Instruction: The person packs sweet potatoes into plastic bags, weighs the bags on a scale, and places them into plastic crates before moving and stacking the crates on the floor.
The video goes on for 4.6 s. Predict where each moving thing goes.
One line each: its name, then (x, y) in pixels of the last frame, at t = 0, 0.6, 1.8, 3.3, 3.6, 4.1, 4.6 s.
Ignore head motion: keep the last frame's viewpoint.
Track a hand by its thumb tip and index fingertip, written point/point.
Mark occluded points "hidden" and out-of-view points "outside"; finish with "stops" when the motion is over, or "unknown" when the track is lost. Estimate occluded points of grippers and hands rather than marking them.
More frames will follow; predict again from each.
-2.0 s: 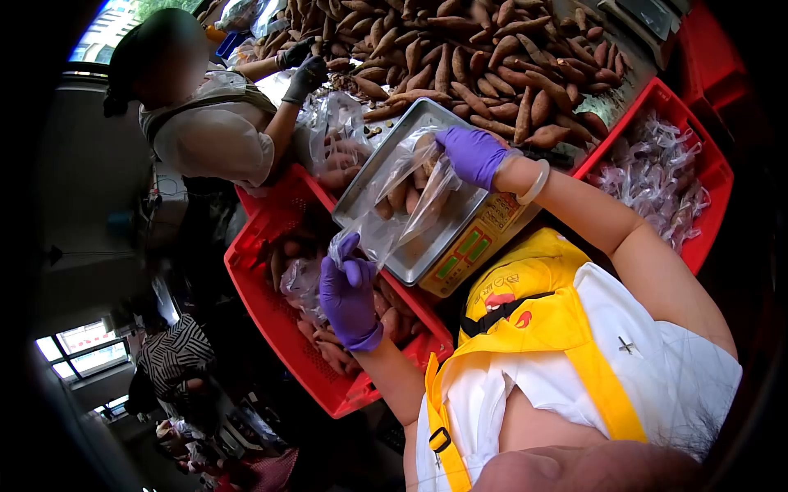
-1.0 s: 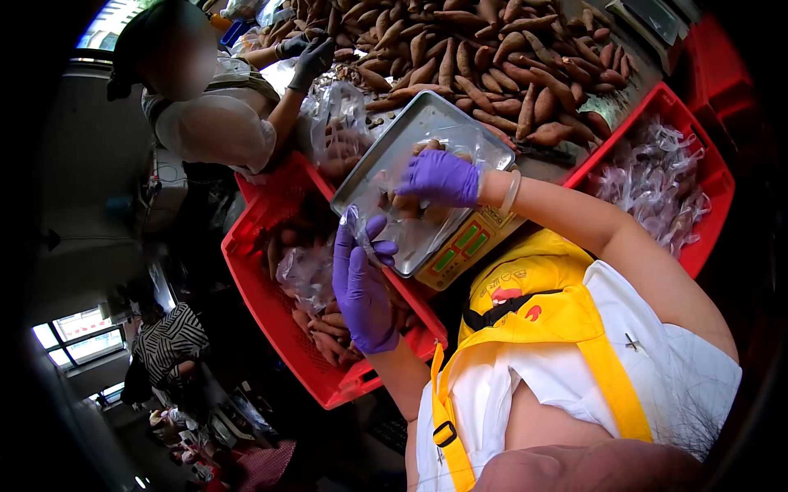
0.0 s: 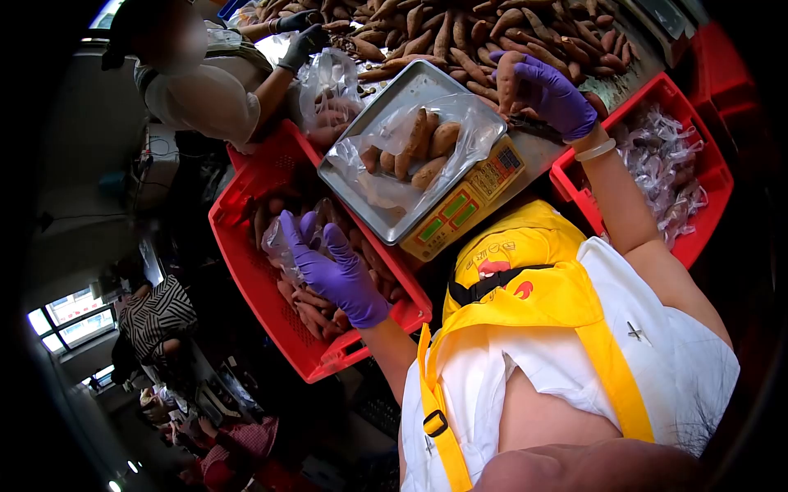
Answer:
clear bag of brown sweet potatoes: (412, 150) (412, 150) (404, 157) (422, 164) (422, 160) (427, 158) (430, 154)
rough brown sweet potato: (422, 133) (422, 133) (407, 144) (394, 92) (368, 68) (348, 74) (348, 64)
left hand: (331, 222)/(289, 216) (375, 182)/(340, 176) (346, 199)/(348, 167) (382, 218)/(383, 194) (393, 219)/(392, 195) (394, 225)/(394, 202) (392, 216)/(393, 196)
right hand: (518, 68)/(494, 66) (520, 63)/(509, 32) (421, 157)/(408, 136) (396, 94)/(385, 93) (370, 70)/(362, 67) (344, 73)/(339, 73) (355, 56)/(340, 60)

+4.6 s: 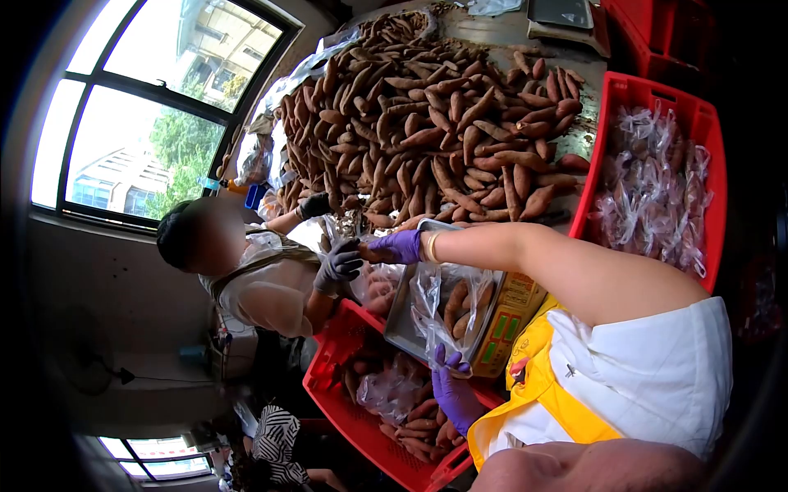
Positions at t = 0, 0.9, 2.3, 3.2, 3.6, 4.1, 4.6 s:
clear bag of brown sweet potatoes: (456, 305) (429, 294) (422, 317) (442, 328) (454, 321) (457, 311) (460, 324)
long pink sweet potato: hidden (379, 135) (420, 313) (444, 327) hidden hidden hidden
left hand: (442, 365)/(440, 348) (397, 354)/(401, 328) (410, 367)/(382, 367) (396, 341)/(381, 324) (406, 329)/(401, 328) (411, 344)/(401, 328) (431, 325)/(429, 317)
right hand: (371, 245)/(363, 250) (389, 156)/(383, 142) (461, 258)/(442, 249) (421, 309)/(393, 316) (427, 299)/(425, 306) (492, 317)/(492, 311) (428, 330)/(414, 324)

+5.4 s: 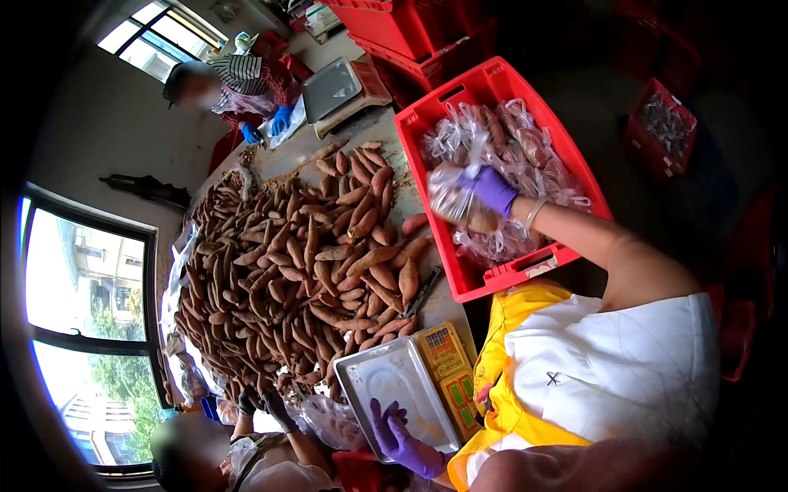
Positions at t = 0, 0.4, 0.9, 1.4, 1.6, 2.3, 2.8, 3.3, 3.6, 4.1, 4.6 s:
clear bag of brown sweet potatoes: (465, 200) (479, 127) (476, 124) (476, 124) (476, 124) hidden hidden hidden hidden hidden hidden
clear bag of reddish sweet potatoes: (332, 422) (332, 422) (332, 422) (332, 422) (332, 422) (299, 444) (342, 461) (391, 444) (391, 444) (398, 438) outside
left hand: (394, 417)/(376, 405) (411, 397)/(399, 387) (427, 400)/(415, 388) (429, 425)/(421, 415) (415, 429)/(408, 420) (405, 454)/(394, 448) (359, 464)/(336, 475) (409, 474)/(391, 483) (421, 471)/(392, 491) (405, 442)/(395, 446) outside
right hand: (455, 182)/(456, 183) (493, 126)/(487, 107) (416, 147)/(396, 120) (282, 277)/(261, 257) (271, 337)/(254, 325) (270, 468)/(275, 468) (285, 469)/(295, 474) (366, 411)/(341, 402) (378, 410)/(333, 383) (392, 438)/(365, 428) outside

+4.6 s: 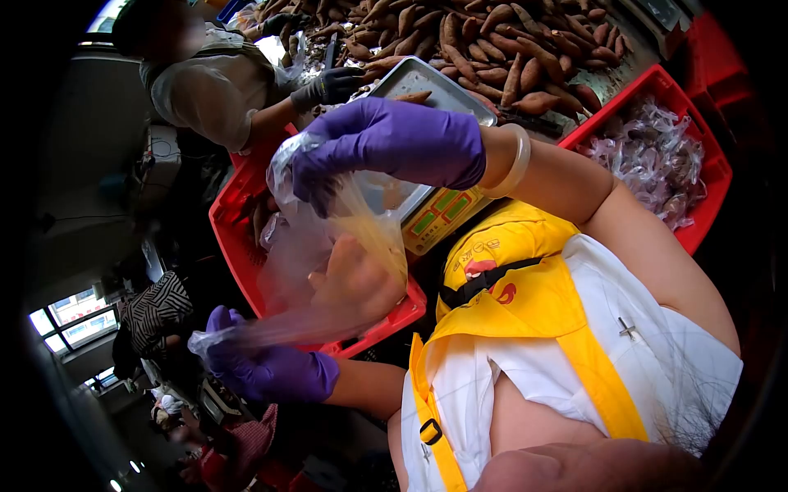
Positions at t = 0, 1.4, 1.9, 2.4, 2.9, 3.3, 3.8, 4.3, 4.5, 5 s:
clear bag of reddish sweet potatoes: (347, 273) (382, 153) (401, 180) (391, 152) (408, 146) stops
tapered tan sweet potato: hidden hidden hidden (401, 152) (373, 168) (473, 81) (565, 77) (554, 17) hidden hidden
left hand: (219, 337)/(215, 319) (245, 223)/(249, 198) (262, 188)/(256, 168) (328, 208)/(327, 176) (343, 213)/(328, 184) (317, 225)/(285, 211) (363, 199)/(309, 184) (458, 126)/(361, 82) (389, 130)/(331, 104) (438, 108)/(383, 74)
right hand: (306, 166)/(295, 185) (455, 52)/(431, 60) (443, 63)/(426, 77) (440, 122)/(418, 104) (378, 182)/(380, 158) (487, 76)/(477, 82) (571, 73)/(562, 66) (554, 23)/(545, 24) (509, 32)/(487, 19) (474, 51)/(468, 39)

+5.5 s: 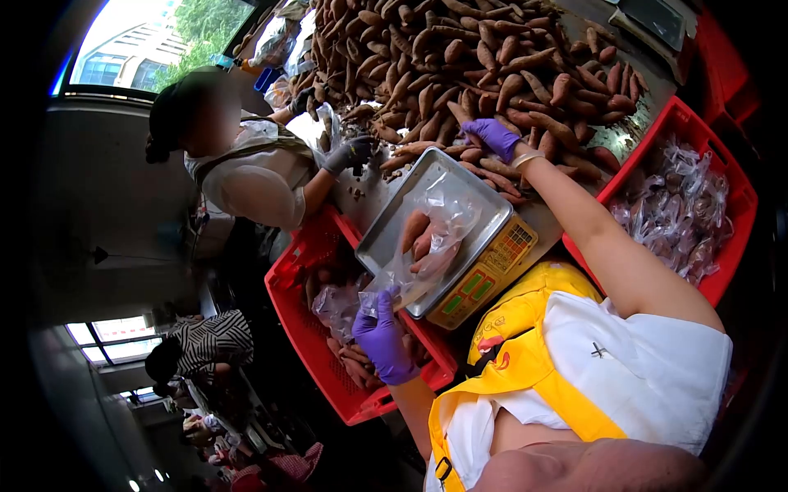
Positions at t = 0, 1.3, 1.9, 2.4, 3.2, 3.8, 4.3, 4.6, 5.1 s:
clear bag of reddish sweet potatoes: (427, 242) (400, 265) (418, 277) (430, 264) (435, 269) (451, 274) (593, 236) (685, 284) (695, 363)
left hand: (382, 295)/(385, 293) (375, 317)/(339, 310) (378, 280)/(377, 257) (396, 244)/(393, 236) (386, 254)/(381, 233) (421, 250)/(409, 224) (445, 260)/(441, 233) (517, 264)/(522, 239) (679, 248)/(685, 226)
right hand: (463, 126)/(458, 130) (479, 228)/(495, 166) (402, 249)/(374, 246) (406, 224)/(399, 223) (430, 249)/(408, 242) (448, 269)/(450, 258) (592, 220)/(594, 220) (701, 285)/(696, 277) (699, 371)/(692, 362)

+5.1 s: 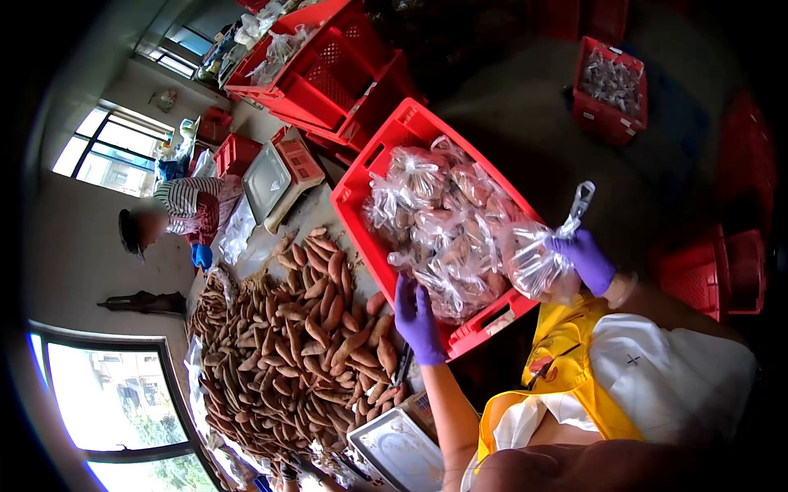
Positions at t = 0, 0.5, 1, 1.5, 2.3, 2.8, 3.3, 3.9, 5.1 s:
clear bag of brown sweet potatoes: (416, 176) (415, 168) (402, 233) (390, 160) (406, 166) (420, 134) (461, 152) (452, 169) (442, 160)
clear bag of reddish sweet potatoes: (538, 261) (497, 188) (461, 167) (432, 148) (415, 153) (415, 153) (415, 153) (429, 141) (406, 156)
left hand: (421, 290)/(405, 276) (423, 161)/(406, 167) (379, 219)/(378, 216) (448, 184)/(441, 169) (383, 205)/(371, 201) (390, 198)/(383, 195) (396, 183)/(385, 164) (449, 156)/(418, 136) (405, 171)/(400, 165)
right hand: (552, 242)/(546, 248) (515, 192)/(515, 196) (471, 171)/(470, 178) (445, 177)/(436, 151) (403, 133)/(403, 139) (432, 87)/(422, 92) (478, 115)/(472, 122) (461, 142)/(462, 153) (441, 162)/(432, 142)

